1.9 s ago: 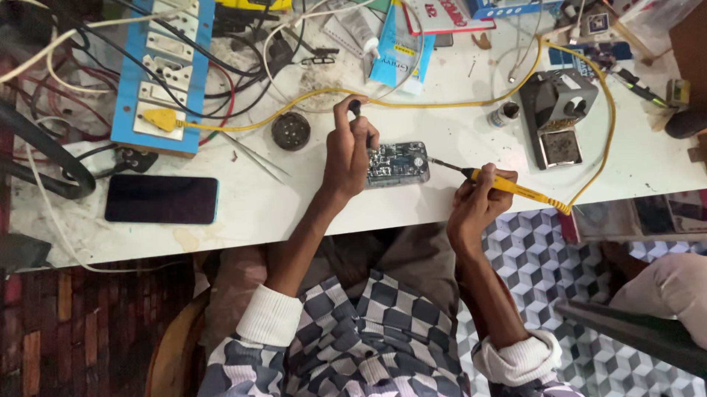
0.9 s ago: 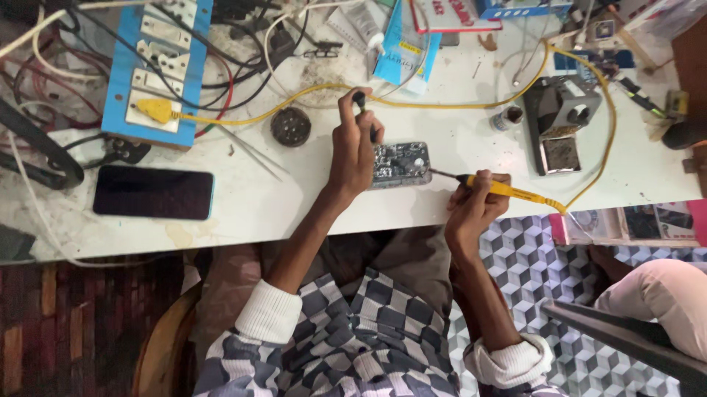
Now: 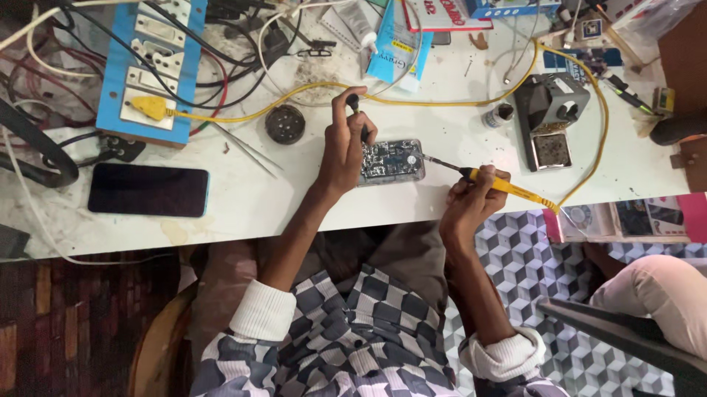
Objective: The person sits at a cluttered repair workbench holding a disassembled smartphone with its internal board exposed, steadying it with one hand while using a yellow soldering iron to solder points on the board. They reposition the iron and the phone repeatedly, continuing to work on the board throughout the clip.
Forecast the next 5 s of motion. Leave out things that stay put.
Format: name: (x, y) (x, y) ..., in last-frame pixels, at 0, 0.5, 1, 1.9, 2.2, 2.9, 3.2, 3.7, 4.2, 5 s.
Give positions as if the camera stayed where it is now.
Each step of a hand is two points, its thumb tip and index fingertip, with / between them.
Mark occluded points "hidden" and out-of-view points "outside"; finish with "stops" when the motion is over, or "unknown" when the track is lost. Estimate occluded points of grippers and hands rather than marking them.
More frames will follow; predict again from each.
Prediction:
yellow soldering iron: (493, 182) (504, 176) (502, 173) stops
left hand: (361, 113)/(362, 90) (365, 120)/(366, 94) (365, 125)/(369, 99) (359, 116)/(361, 93) (360, 117)/(361, 93) (361, 115)/(363, 93) (362, 119)/(365, 98) (361, 119)/(366, 98) (363, 123)/(367, 103) (364, 122)/(369, 105)
right hand: (492, 167)/(482, 175) (512, 161)/(500, 171) (516, 164)/(501, 172) (509, 159)/(497, 169) (502, 155)/(494, 167) (500, 157)/(493, 166) (498, 159)/(491, 171) (499, 160)/(491, 171) (503, 168)/(498, 175) (500, 161)/(492, 170)

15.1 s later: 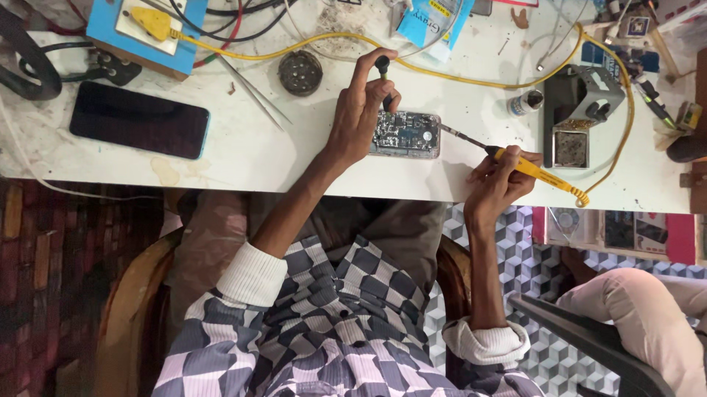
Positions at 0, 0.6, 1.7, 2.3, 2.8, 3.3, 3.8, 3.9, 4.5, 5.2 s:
left hand: (388, 80)/(392, 51) (391, 85)/(397, 56) (386, 84)/(388, 51) (390, 86)/(396, 56) (383, 89)/(390, 63) (384, 87)/(391, 65) (383, 84)/(389, 59) stops
right hand: (517, 148)/(508, 160) (518, 148)/(507, 161) (511, 148)/(505, 160) (514, 149)/(508, 160) (507, 145)/(500, 156) (503, 144)/(498, 154) (505, 146)/(501, 155) (513, 147)/(505, 158) (507, 143)/(498, 157) (518, 147)/(510, 158)

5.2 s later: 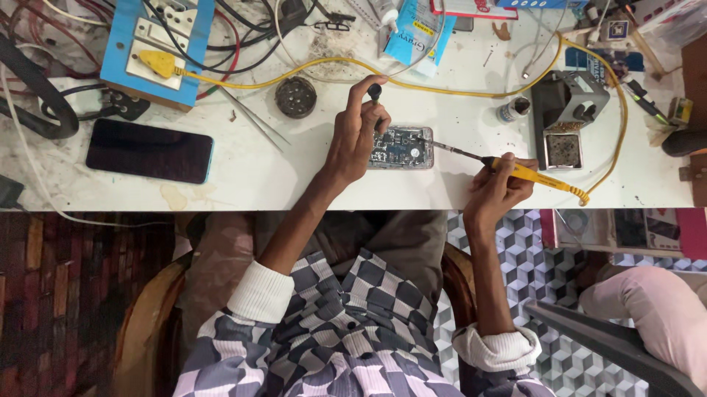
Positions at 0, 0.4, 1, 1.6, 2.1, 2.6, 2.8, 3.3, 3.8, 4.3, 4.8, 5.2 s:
small black screwdriver: (377, 108) (393, 94) (399, 111) (395, 106) (394, 104) (392, 105) (392, 106) (396, 107) (392, 116) (385, 112) (383, 107) (377, 108)
left hand: (377, 103)/(381, 77) (391, 89)/(400, 62) (401, 107)/(412, 82) (399, 100)/(405, 80) (395, 100)/(402, 76) (397, 104)/(399, 71) (400, 105)/(401, 70) (401, 108)/(404, 86) (394, 115)/(399, 80) (388, 111)/(389, 71) (385, 106)/(385, 72) (378, 99)/(381, 71)

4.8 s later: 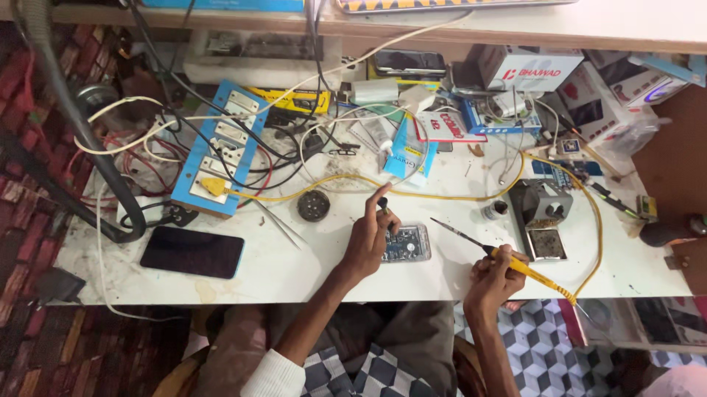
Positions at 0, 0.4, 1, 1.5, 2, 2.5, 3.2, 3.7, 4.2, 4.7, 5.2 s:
right hand: (510, 246)/(502, 257) (506, 249)/(499, 258) (508, 245)/(501, 255) (507, 247)/(496, 257) (511, 250)/(503, 256) (501, 247)/(494, 259) (477, 245)/(476, 252) (480, 247)/(477, 255) (475, 247)/(473, 254) (478, 251)/(479, 260) (480, 249)/(479, 259)

